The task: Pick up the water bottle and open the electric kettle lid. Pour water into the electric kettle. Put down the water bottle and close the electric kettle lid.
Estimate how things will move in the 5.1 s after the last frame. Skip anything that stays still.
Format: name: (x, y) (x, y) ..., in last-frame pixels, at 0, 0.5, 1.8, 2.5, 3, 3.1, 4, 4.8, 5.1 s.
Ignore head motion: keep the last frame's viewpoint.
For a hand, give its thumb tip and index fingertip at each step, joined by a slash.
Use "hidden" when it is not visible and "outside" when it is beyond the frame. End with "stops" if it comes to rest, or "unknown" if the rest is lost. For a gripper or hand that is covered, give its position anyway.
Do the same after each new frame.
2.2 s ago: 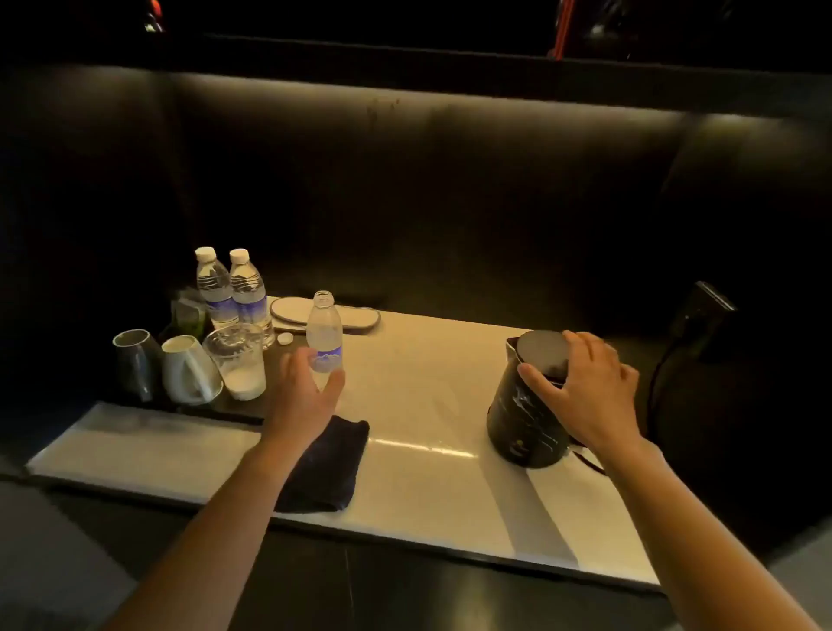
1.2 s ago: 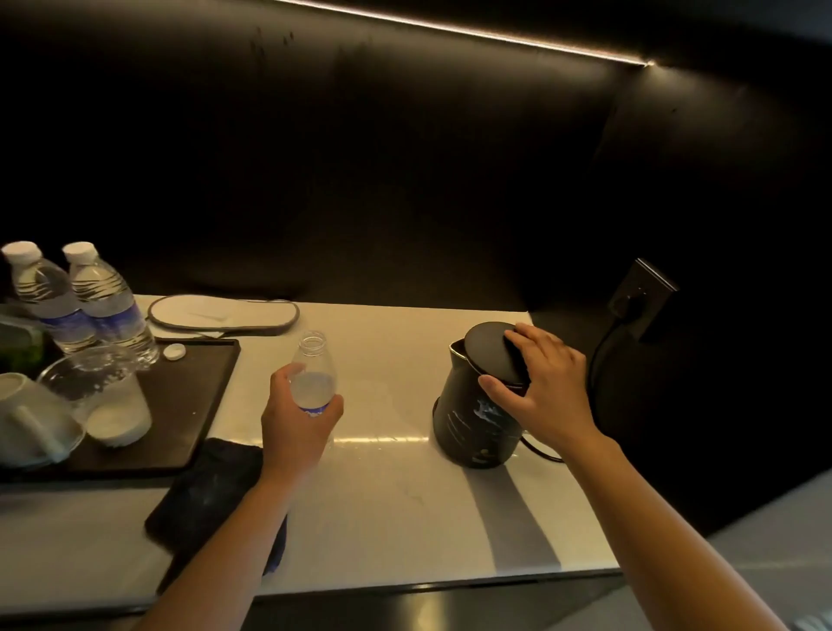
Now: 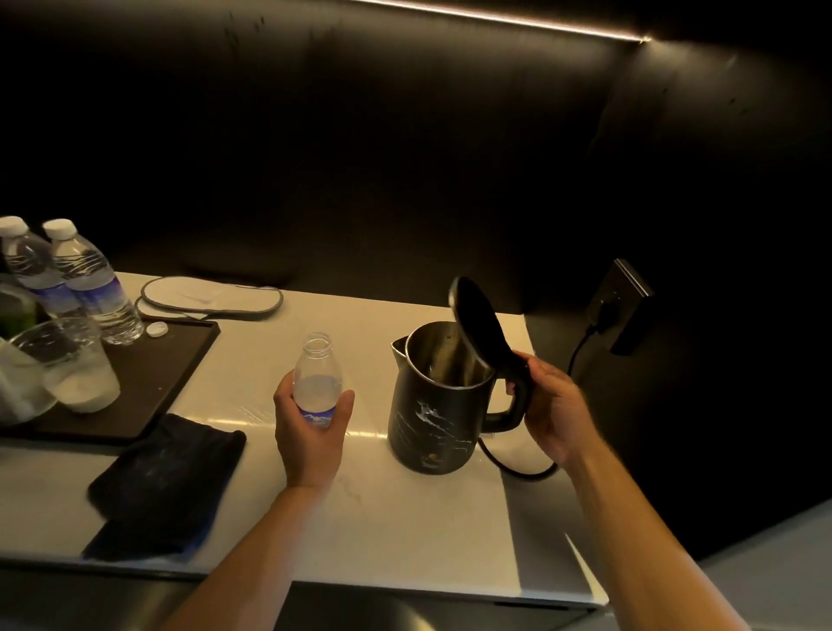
uncapped clear water bottle with blue label: (317, 389) (319, 364) (357, 324) (365, 313) (366, 310) (365, 309) (360, 326) (254, 332) (247, 336)
left hand: (349, 392)/(297, 367) (347, 369)/(308, 336) (391, 349)/(403, 306) (391, 341)/(405, 298) (389, 340)/(408, 295) (388, 339)/(407, 294) (388, 352)/(403, 305) (281, 355)/(254, 314) (275, 354)/(244, 316)
right hand: (526, 366)/(503, 364) (479, 348)/(488, 317) (515, 341)/(504, 314) (516, 341)/(506, 314) (515, 341)/(505, 315) (515, 340)/(505, 314) (514, 341)/(499, 319) (509, 342)/(486, 328) (511, 346)/(486, 332)

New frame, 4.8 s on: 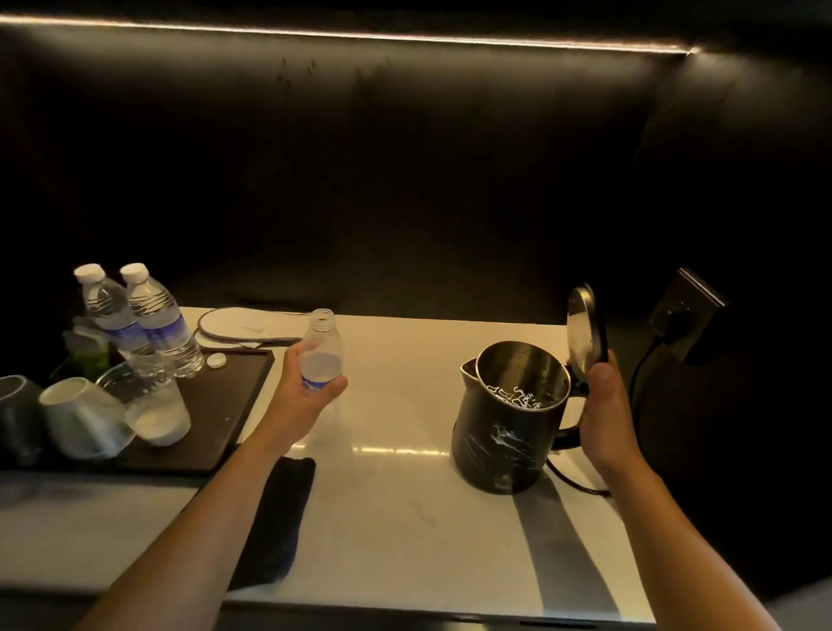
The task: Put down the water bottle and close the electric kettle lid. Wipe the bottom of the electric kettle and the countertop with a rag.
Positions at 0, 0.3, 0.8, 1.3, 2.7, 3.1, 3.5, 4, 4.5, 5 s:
black electric kettle with hinged lid: (510, 419) (507, 418) (507, 418) (506, 416) (505, 419) (519, 402) (506, 415) (505, 414) (513, 409) (515, 408)
dark rag: (273, 523) (273, 523) (273, 523) (273, 523) (367, 490) (486, 396) (455, 410) (454, 406) (470, 402) (462, 380)
left hand: (347, 381)/(318, 342) (340, 380)/(307, 345) (339, 398)/(302, 379) (476, 396)/(481, 377) (355, 462)/(360, 445) (487, 404)/(465, 369) (454, 421)/(438, 394) (456, 420)/(455, 396) (484, 417)/(464, 388) (467, 393)/(464, 368)
right hand: (587, 360)/(559, 346) (588, 363)/(561, 351) (592, 361)/(568, 346) (528, 373)/(538, 331) (501, 374)/(551, 356) (508, 368)/(550, 357) (506, 371)/(550, 354) (508, 373)/(548, 356) (521, 366)/(537, 351) (543, 350)/(532, 332)

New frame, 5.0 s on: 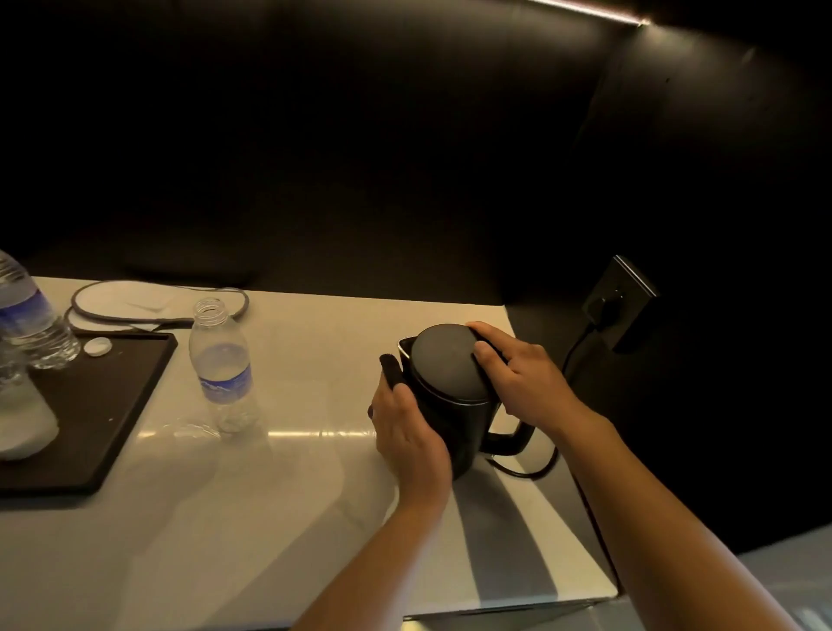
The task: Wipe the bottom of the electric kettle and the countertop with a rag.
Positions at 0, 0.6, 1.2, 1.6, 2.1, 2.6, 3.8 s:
dark rag: (391, 376) (417, 412) (405, 424) (397, 414) (391, 403) (396, 421) (215, 534)
left hand: (397, 388)/(395, 358) (388, 368)/(421, 361) (395, 366)/(426, 372) (403, 349)/(436, 360) (418, 344)/(437, 367) (394, 383)/(420, 381) (226, 502)/(259, 470)
right hand: (479, 340)/(469, 318) (476, 336)/(459, 319) (485, 330)/(464, 330) (481, 329)/(461, 327) (484, 328)/(465, 324) (494, 335)/(475, 326) (506, 346)/(494, 338)

